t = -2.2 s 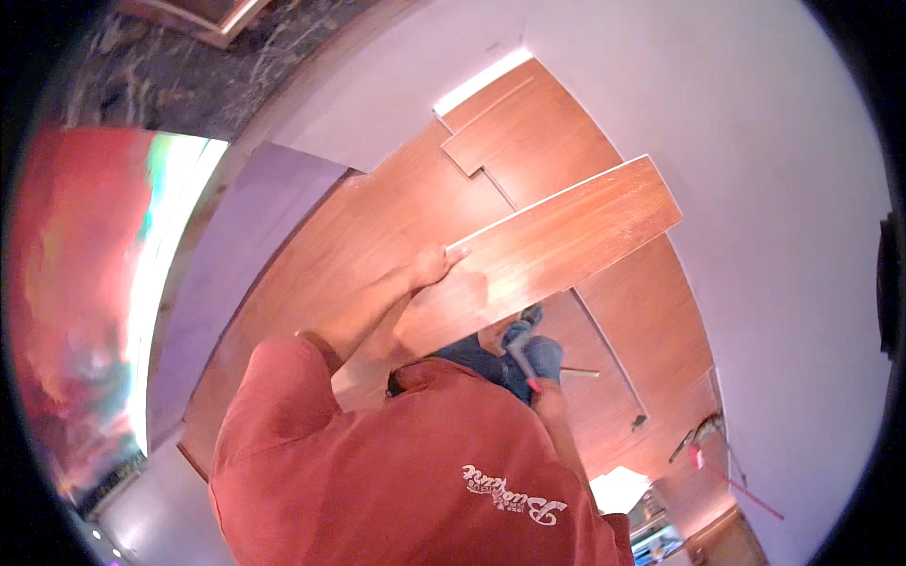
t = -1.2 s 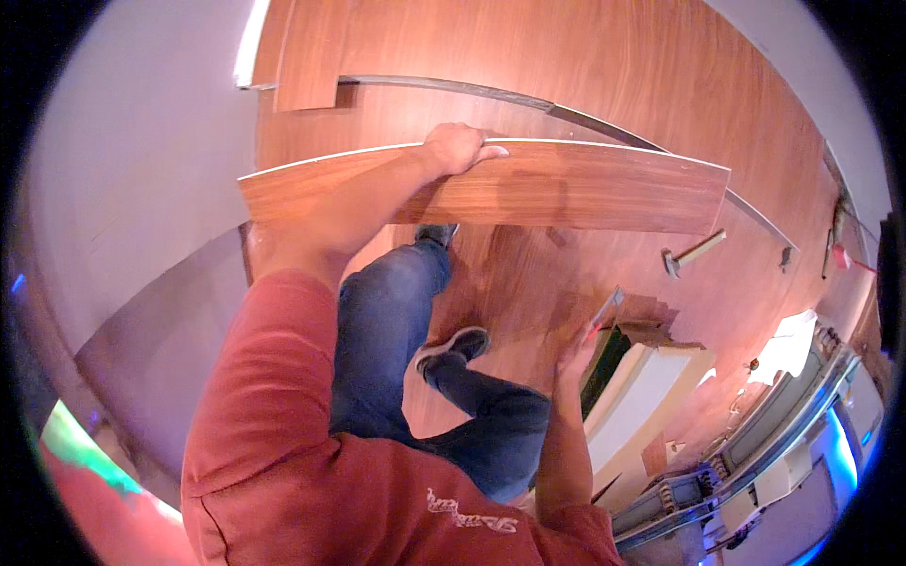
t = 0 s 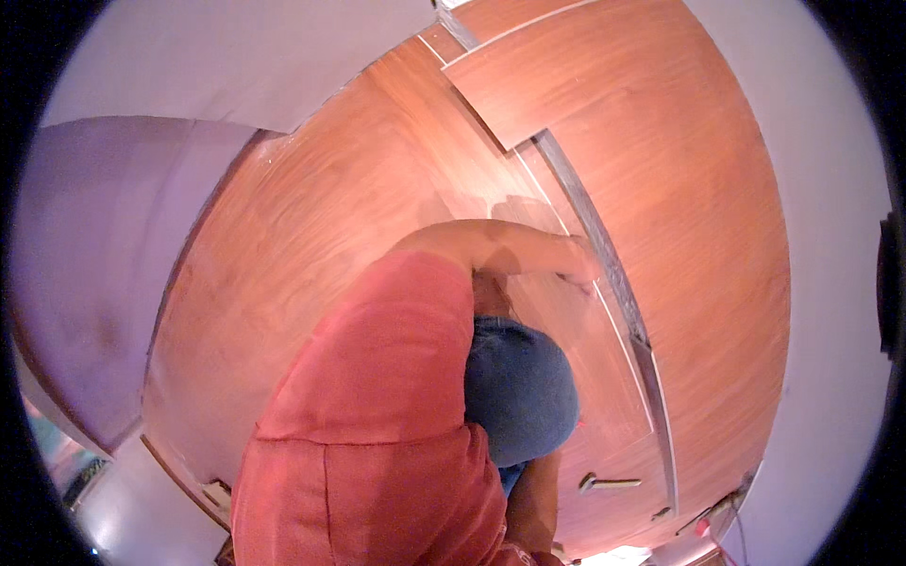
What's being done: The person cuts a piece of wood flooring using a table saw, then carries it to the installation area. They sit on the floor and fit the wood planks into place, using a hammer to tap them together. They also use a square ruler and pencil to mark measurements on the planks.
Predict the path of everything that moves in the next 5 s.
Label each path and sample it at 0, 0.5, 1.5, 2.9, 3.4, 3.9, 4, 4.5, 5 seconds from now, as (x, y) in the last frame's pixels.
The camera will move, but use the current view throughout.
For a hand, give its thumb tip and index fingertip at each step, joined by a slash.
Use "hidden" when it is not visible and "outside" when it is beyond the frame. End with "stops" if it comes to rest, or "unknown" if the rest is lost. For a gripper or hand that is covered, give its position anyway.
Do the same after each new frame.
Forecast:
long wood flooring plank: (510, 212) (530, 215) (539, 223) (560, 271) (526, 238) (548, 278) (535, 266) (531, 274) (531, 274)
metal try square: (546, 403) (537, 403) (538, 409) (525, 414) stops
red pencil: hidden (582, 414) (590, 414) hidden (578, 419) (551, 431) (559, 429) (614, 371) (613, 361)
left hand: (592, 297)/(580, 277) (440, 197)/(440, 203) (485, 174)/(486, 162) (472, 192)/(467, 192) (477, 188)/(479, 179) (467, 171)/(471, 171) (447, 154)/(452, 152) (443, 149)/(448, 147) (442, 149)/(448, 148)
right hand: (584, 410)/(574, 399) (583, 397)/(577, 386) (595, 401)/(589, 389) (588, 395)/(583, 383) (581, 404)/(577, 391) (568, 425)/(559, 410) (576, 427)/(560, 411) (613, 360)/(618, 353) (609, 351)/(614, 347)

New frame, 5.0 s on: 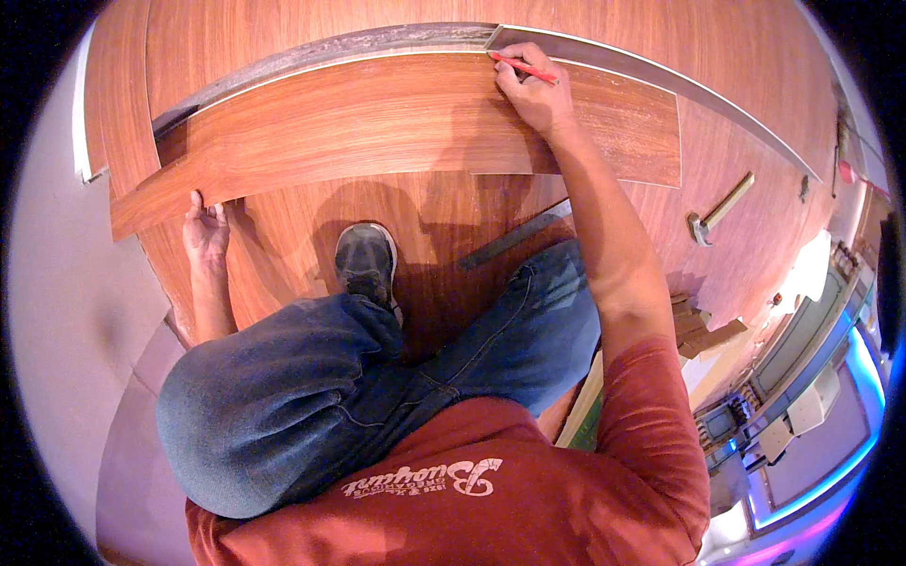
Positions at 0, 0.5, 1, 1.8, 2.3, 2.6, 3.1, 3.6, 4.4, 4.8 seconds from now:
long wood flooring plank: (385, 116) (385, 116) (384, 114) (391, 114) (390, 116) (386, 115) (386, 111) (386, 126) (358, 173) (358, 173)
metal try square: (538, 224) (538, 224) (538, 224) (538, 224) (538, 224) (538, 224) (545, 211) (550, 246) (451, 184) (441, 140)
red pencil: (524, 67) (520, 65) (520, 65) (523, 66) (522, 67) (523, 66) (491, 237) (483, 260) (498, 262) (506, 256)
left hand: (192, 194)/(197, 183) (190, 194)/(194, 186) (189, 195)/(193, 186) (188, 194)/(193, 183) (186, 196)/(192, 186) (181, 201)/(187, 190) (199, 206)/(204, 198) (242, 211)/(248, 202) (401, 118)/(402, 95) (399, 89)/(399, 64)
right hand: (502, 66)/(502, 56) (499, 63)/(497, 54) (497, 64)/(499, 55) (500, 62)/(503, 54) (498, 68)/(496, 54) (497, 64)/(499, 62) (489, 247)/(486, 234) (477, 272)/(483, 259) (472, 278)/(454, 266) (501, 251)/(491, 229)

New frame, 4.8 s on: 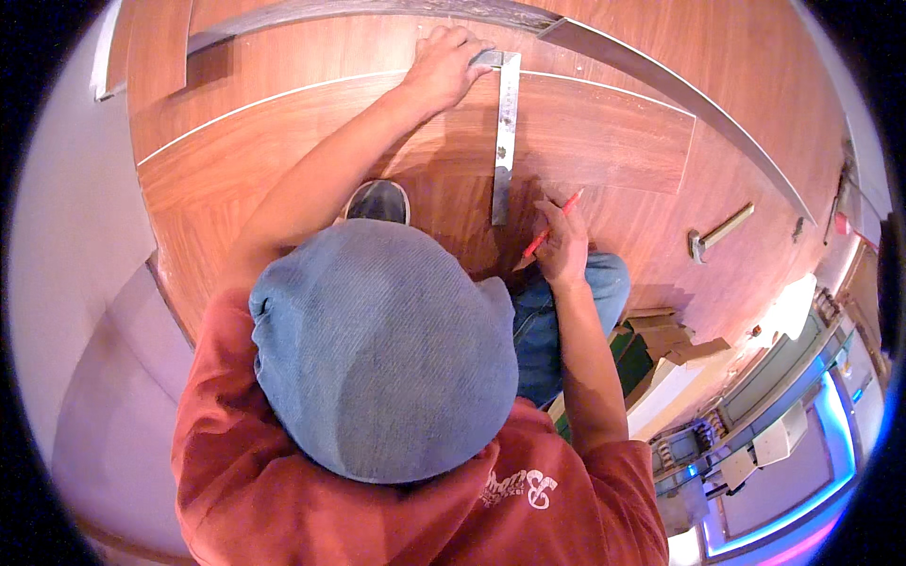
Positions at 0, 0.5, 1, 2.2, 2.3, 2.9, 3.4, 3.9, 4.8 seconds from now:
long wood flooring plank: (432, 134) (432, 134) (432, 134) (432, 134) (432, 134) (432, 134) (432, 134) (446, 108) hidden
metal try square: (507, 120) (508, 124) (511, 124) (505, 120) (505, 121) (514, 125) (512, 140) (656, 310) (662, 353)
red pencil: (549, 229) (566, 218) (572, 218) (534, 114) (533, 123) (535, 222) (560, 188) (602, 231) (692, 350)
left hand: (487, 68)/(491, 47) (478, 71)/(490, 55) (472, 73)/(492, 66) (459, 69)/(483, 64) (459, 69)/(483, 64) (477, 73)/(495, 69) (462, 108)/(491, 97) (449, 86)/(432, 58) unknown
right hand: (544, 226)/(541, 203) (555, 209)/(557, 194) (564, 202)/(566, 187) (524, 109)/(525, 100) (523, 118)/(523, 106) (534, 213)/(535, 195) (517, 192)/(549, 169) (658, 296)/(665, 282) (670, 363)/(670, 339)

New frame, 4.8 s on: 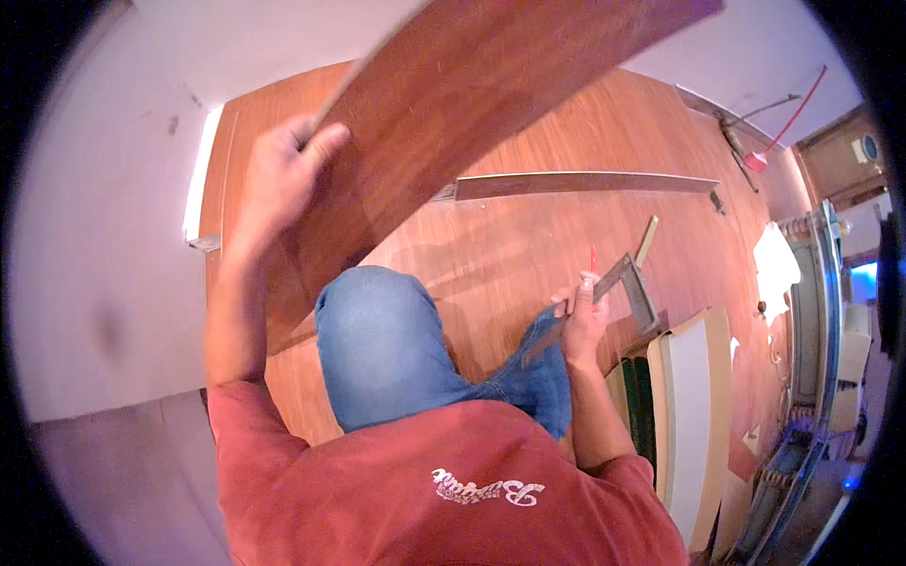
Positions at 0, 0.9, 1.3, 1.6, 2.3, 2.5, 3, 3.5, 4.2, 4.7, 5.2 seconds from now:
long wood flooring plank: (432, 120) (355, 129) (403, 253) (426, 257) (437, 269) (437, 261) (434, 255) stops
metal try square: (595, 294) (543, 168) (517, 226) (508, 231) (510, 245) (525, 259) (547, 308) (502, 314) (508, 308) (379, 181) (396, 184)
red pencil: (593, 265) (534, 118) (520, 197) (514, 209) (513, 217) (519, 218) (546, 242) (489, 260) (492, 256) (381, 145) (403, 136)
left hand: (342, 131)/(335, 133) (169, 182)/(188, 139) (313, 294)/(324, 292) (333, 300)/(342, 302) (343, 297)/(354, 304) (350, 301)/(357, 314) (204, 495)/(148, 503) unknown
right hand: (586, 280)/(579, 273) (547, 159)/(522, 132) (528, 219)/(529, 217) (514, 228)/(518, 226) (516, 237)/(514, 230) (521, 242)/(518, 235) (545, 275)/(544, 266) (496, 289)/(492, 281) (507, 287)/(496, 275) (380, 192)/(370, 176) (391, 193)/(398, 174)

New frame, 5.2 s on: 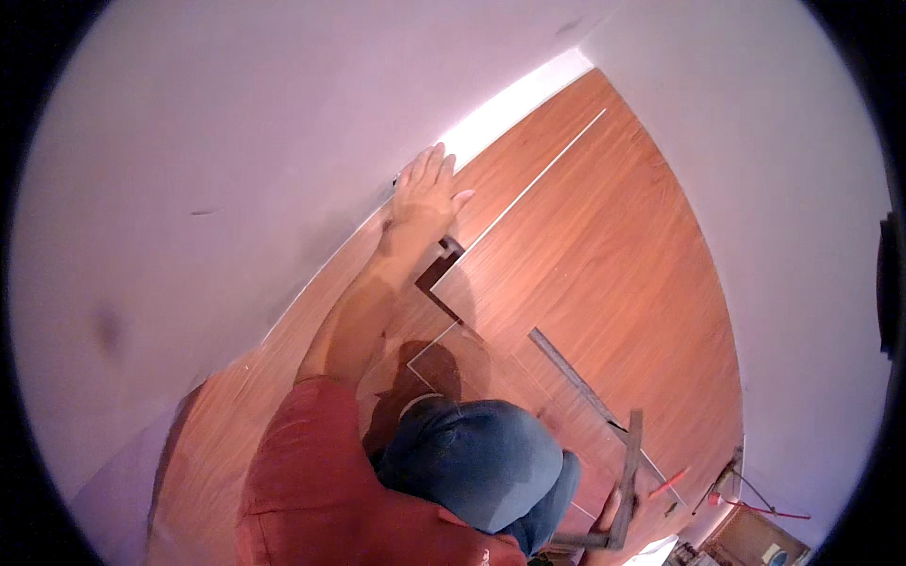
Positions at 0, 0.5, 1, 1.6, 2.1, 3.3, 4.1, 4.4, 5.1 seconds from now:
metal try square: (627, 492) (596, 322) (557, 284) (495, 244) (485, 236) (475, 231) stops
red pencil: (665, 485) (641, 285) (594, 243) (553, 262) (550, 250) (538, 246) stops
short wood flooring plank: (531, 241) (530, 235) (573, 232) stops
left hand: (470, 188)/(451, 152) (442, 265)/(430, 249) (471, 281)/(466, 275) (448, 196)/(446, 205) (445, 203)/(428, 216) (436, 230)/(431, 192) (415, 190)/(397, 190) (424, 191)/(398, 191) (429, 186)/(401, 188)
right hand: (619, 493)/(634, 486) (575, 335)/(604, 310) (546, 305)/(567, 275) (562, 283)/(555, 266) (520, 283)/(531, 265) (516, 277)/(523, 260) (510, 282)/(519, 264) (508, 282)/(519, 265) (502, 264)/(513, 240)

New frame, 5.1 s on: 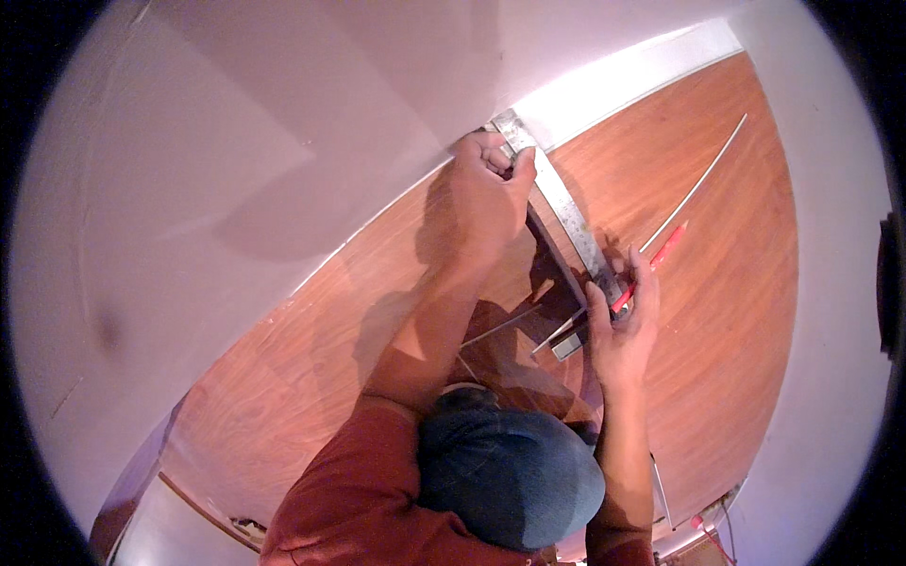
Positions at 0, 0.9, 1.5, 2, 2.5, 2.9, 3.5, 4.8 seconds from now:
metal try square: (575, 229) (561, 219) (558, 217) (556, 216) (556, 216) (552, 217) (569, 224) (630, 371)
red pencil: (648, 269) (589, 213) (580, 213) (576, 215) (572, 215) (572, 214) (587, 230) (643, 404)
short wood flooring plank: (689, 262) (689, 262) (689, 262) (689, 262) (689, 262) (689, 262) (689, 262) (608, 254)
right hand: (601, 283)/(622, 256) (577, 192)/(578, 183) (561, 191)/(570, 190) (559, 192)/(568, 193) (557, 193)/(565, 192) (557, 193)/(565, 193) (559, 232)/(583, 204) (627, 397)/(647, 382)

